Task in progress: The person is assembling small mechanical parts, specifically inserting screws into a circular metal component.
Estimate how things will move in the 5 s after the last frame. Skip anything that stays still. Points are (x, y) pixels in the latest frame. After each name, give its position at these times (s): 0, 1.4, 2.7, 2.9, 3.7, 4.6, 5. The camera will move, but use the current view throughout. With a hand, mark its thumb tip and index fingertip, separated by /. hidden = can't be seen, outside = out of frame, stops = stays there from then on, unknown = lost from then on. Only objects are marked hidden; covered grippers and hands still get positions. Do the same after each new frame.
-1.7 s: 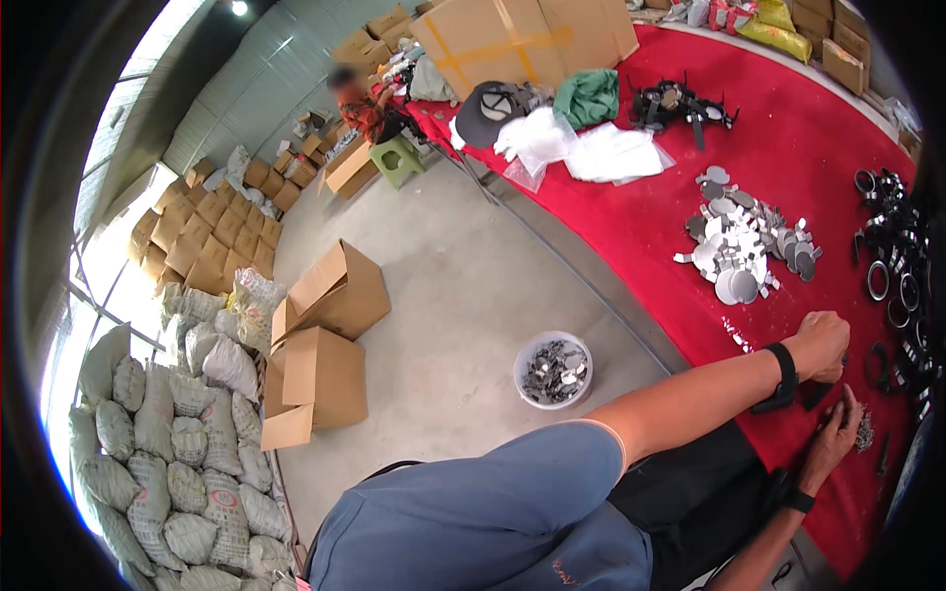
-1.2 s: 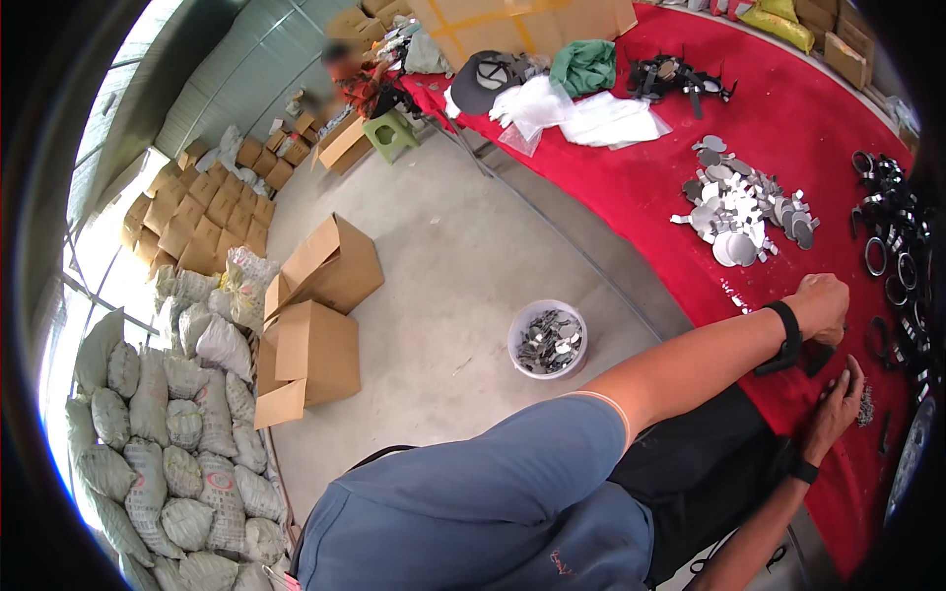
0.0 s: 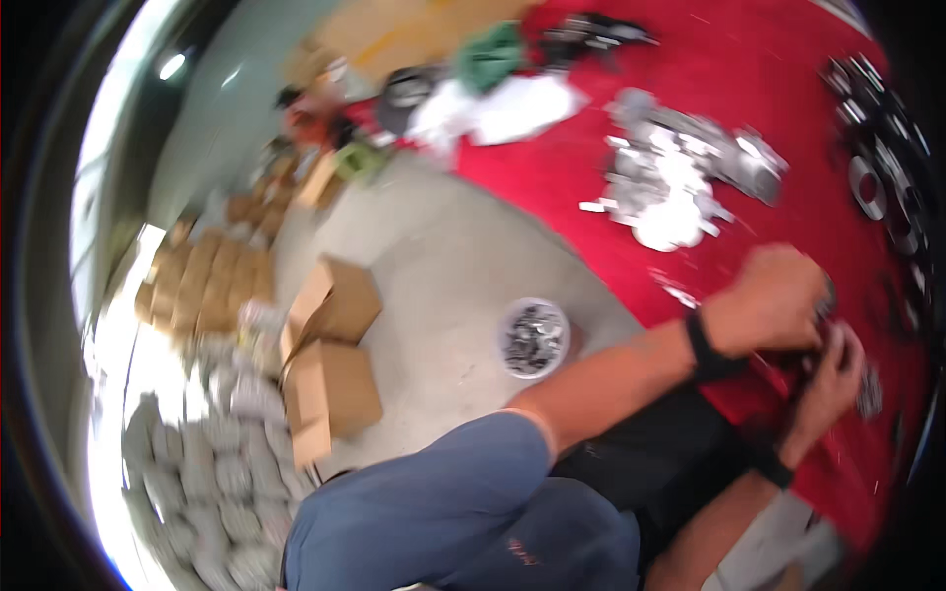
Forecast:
black and chrome ring with handle: (817, 318) (810, 316) (805, 309) (809, 299) (812, 306) (827, 323) (818, 311)
small flat black tool: (898, 417) (898, 417) (898, 417) (898, 417) (899, 400) (842, 314) (833, 321)
left hand: (798, 317)/(799, 304) (809, 309)/(832, 289) (810, 291)/(818, 274) (806, 291)/(815, 272) (801, 323)/(819, 276) (816, 319)/(828, 304) (812, 330)/(824, 291)
right hand: (837, 326)/(835, 321) (827, 326)/(828, 310) (820, 312)/(821, 298) (811, 314)/(817, 299) (897, 406)/(906, 395) (827, 309)/(847, 318) (829, 322)/(841, 322)

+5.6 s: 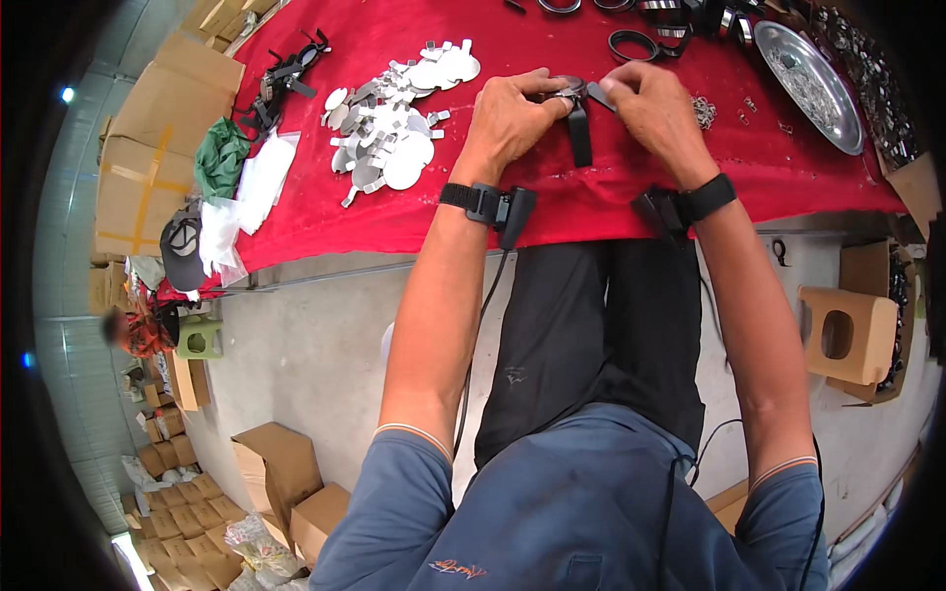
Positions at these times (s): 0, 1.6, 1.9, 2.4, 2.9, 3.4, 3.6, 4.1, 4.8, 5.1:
black and chrome ring with handle: (573, 108) (576, 107) (578, 106) (580, 106) (581, 104) (583, 104) (593, 107) (586, 103) (572, 105) (573, 104)
small flat black tool: (600, 96) hidden hidden (602, 122) (602, 96) (611, 94) (612, 97) (595, 95) (623, 111) hidden
left hand: (566, 107)/(560, 80) (566, 105)/(563, 79) (568, 103)/(563, 79) (573, 102)/(563, 79) (591, 136)/(567, 84) (601, 134)/(573, 84) (608, 128)/(577, 81) (595, 109)/(587, 80) (570, 114)/(565, 79) (566, 104)/(563, 78)
right hand: (610, 70)/(614, 67) (587, 92)/(585, 108) (595, 106)/(582, 89) (611, 104)/(597, 82) (603, 101)/(619, 93) (627, 105)/(617, 87) (620, 106)/(616, 103) (594, 99)/(626, 105) (631, 109)/(626, 96) (593, 90)/(597, 89)

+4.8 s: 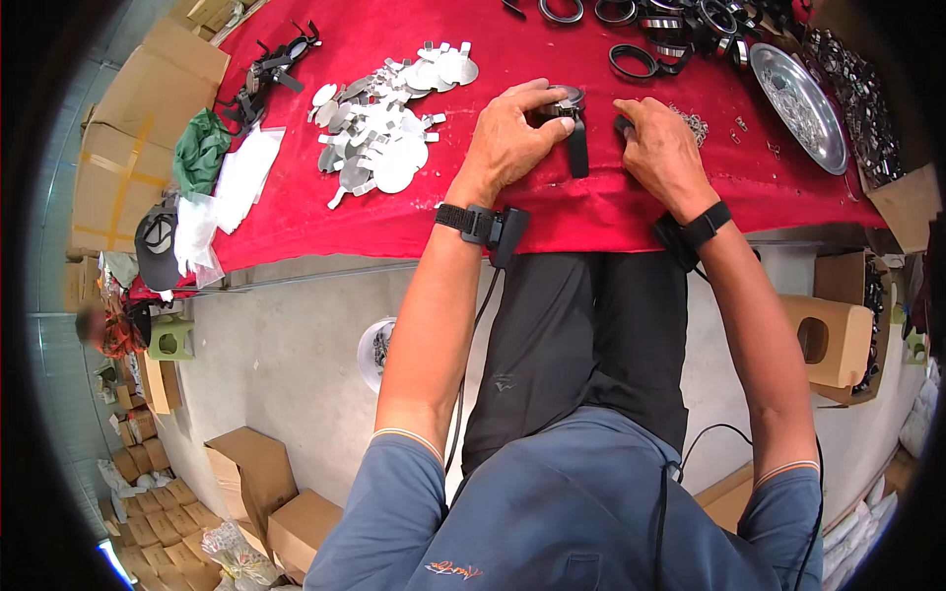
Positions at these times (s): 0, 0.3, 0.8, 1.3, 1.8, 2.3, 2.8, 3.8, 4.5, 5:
round metal lid with tab: (565, 95) (565, 94) (565, 93) (567, 94) (567, 94) (563, 94) (561, 95) (567, 105) (565, 105) (578, 110)
small flat black tool: (622, 126) hidden hidden hidden hidden hidden (617, 139) (646, 122) (618, 141) (631, 150)
left hand: (567, 125)/(564, 89) (564, 114)/(561, 88) (563, 114)/(561, 90) (569, 112)/(566, 89) (566, 110)/(559, 91) (568, 114)/(562, 91) (566, 115)/(557, 94) (579, 175)/(561, 122) (579, 174)/(542, 95) (540, 108)/(523, 85)
right hand: (626, 122)/(622, 110) (591, 102)/(594, 101) (576, 105)/(578, 116) (583, 103)/(580, 112) (586, 106)/(584, 114) (584, 119)/(581, 109) (622, 123)/(624, 107) (636, 108)/(619, 85) (580, 113)/(577, 98) (597, 116)/(587, 97)

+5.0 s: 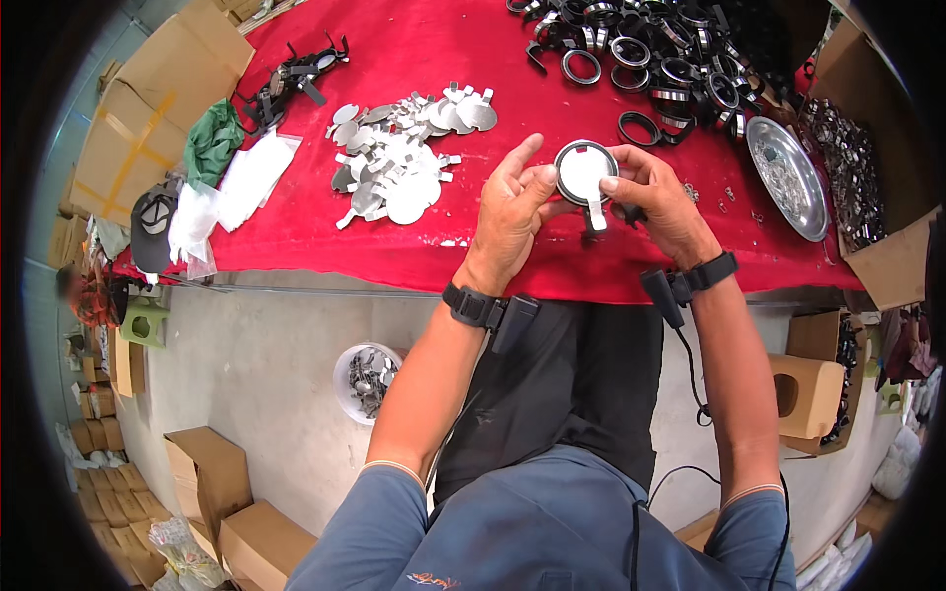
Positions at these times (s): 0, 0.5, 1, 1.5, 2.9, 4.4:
black and chrome ring with handle: (587, 176) (580, 180) (574, 175) (577, 184) (584, 179) (589, 208)
round metal lid with tab: (585, 171) (578, 175) (567, 161) (569, 165) (579, 160) hidden
small flat black tool: (628, 213) (625, 212) (616, 192) (605, 184) hidden (738, 194)
left hand: (553, 167)/(538, 140) (558, 175)/(562, 151) (557, 172)/(538, 133) (587, 225)/(569, 158) (593, 210)/(574, 156) (571, 200)/(569, 207)
right hand: (603, 180)/(595, 160) (595, 183)/(586, 164) (585, 166)/(580, 168) (575, 156)/(571, 166) (614, 194)/(620, 194) (652, 219)/(641, 175)

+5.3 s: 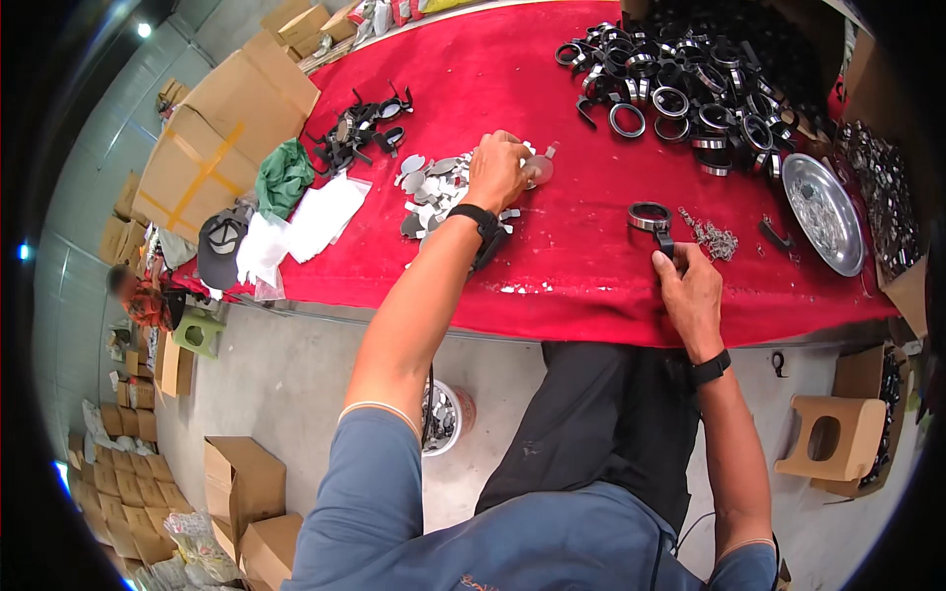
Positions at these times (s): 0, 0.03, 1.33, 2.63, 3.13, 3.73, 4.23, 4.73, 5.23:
black and chrome ring with handle: (652, 223) (652, 222) (648, 220) (661, 221) (653, 228) (653, 236) (631, 251) (626, 227) (632, 223)
round metal lid with tab: (538, 168) (532, 162) (646, 210) (657, 216) (647, 223) (650, 231) (629, 250) (625, 209) (633, 210)
left hand: (540, 170)/(528, 153) (542, 170)/(530, 156) (649, 227)/(629, 193) (639, 222)/(628, 197) (629, 225)/(639, 229) (634, 250)/(636, 222) (618, 261)/(616, 225) (614, 262)/(613, 201) (625, 257)/(624, 206)
right hand: (660, 256)/(670, 251) (665, 252)/(676, 246) (668, 214)/(673, 211) (674, 207)/(665, 201) (666, 211)/(659, 203) (664, 221)/(656, 209) (646, 248)/(643, 224) (630, 206)/(628, 208) (733, 207)/(733, 200)

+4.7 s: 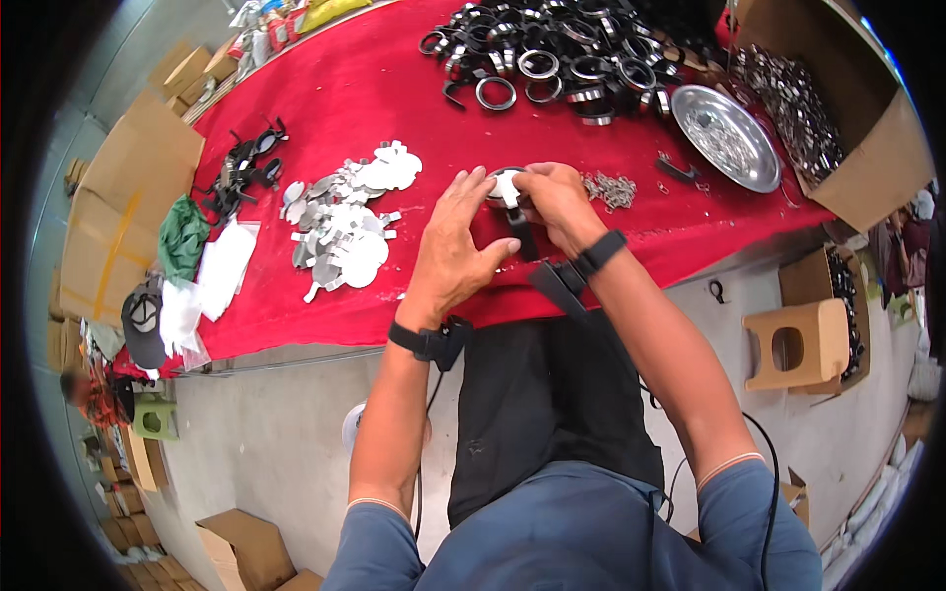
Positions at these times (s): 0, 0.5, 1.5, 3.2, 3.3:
left hand: (505, 240)/(490, 178) (517, 231)/(503, 180) (525, 224)/(503, 186) stops
right hand: (512, 179)/(512, 181) (625, 153)/(624, 146) (584, 147)/(584, 146) stops

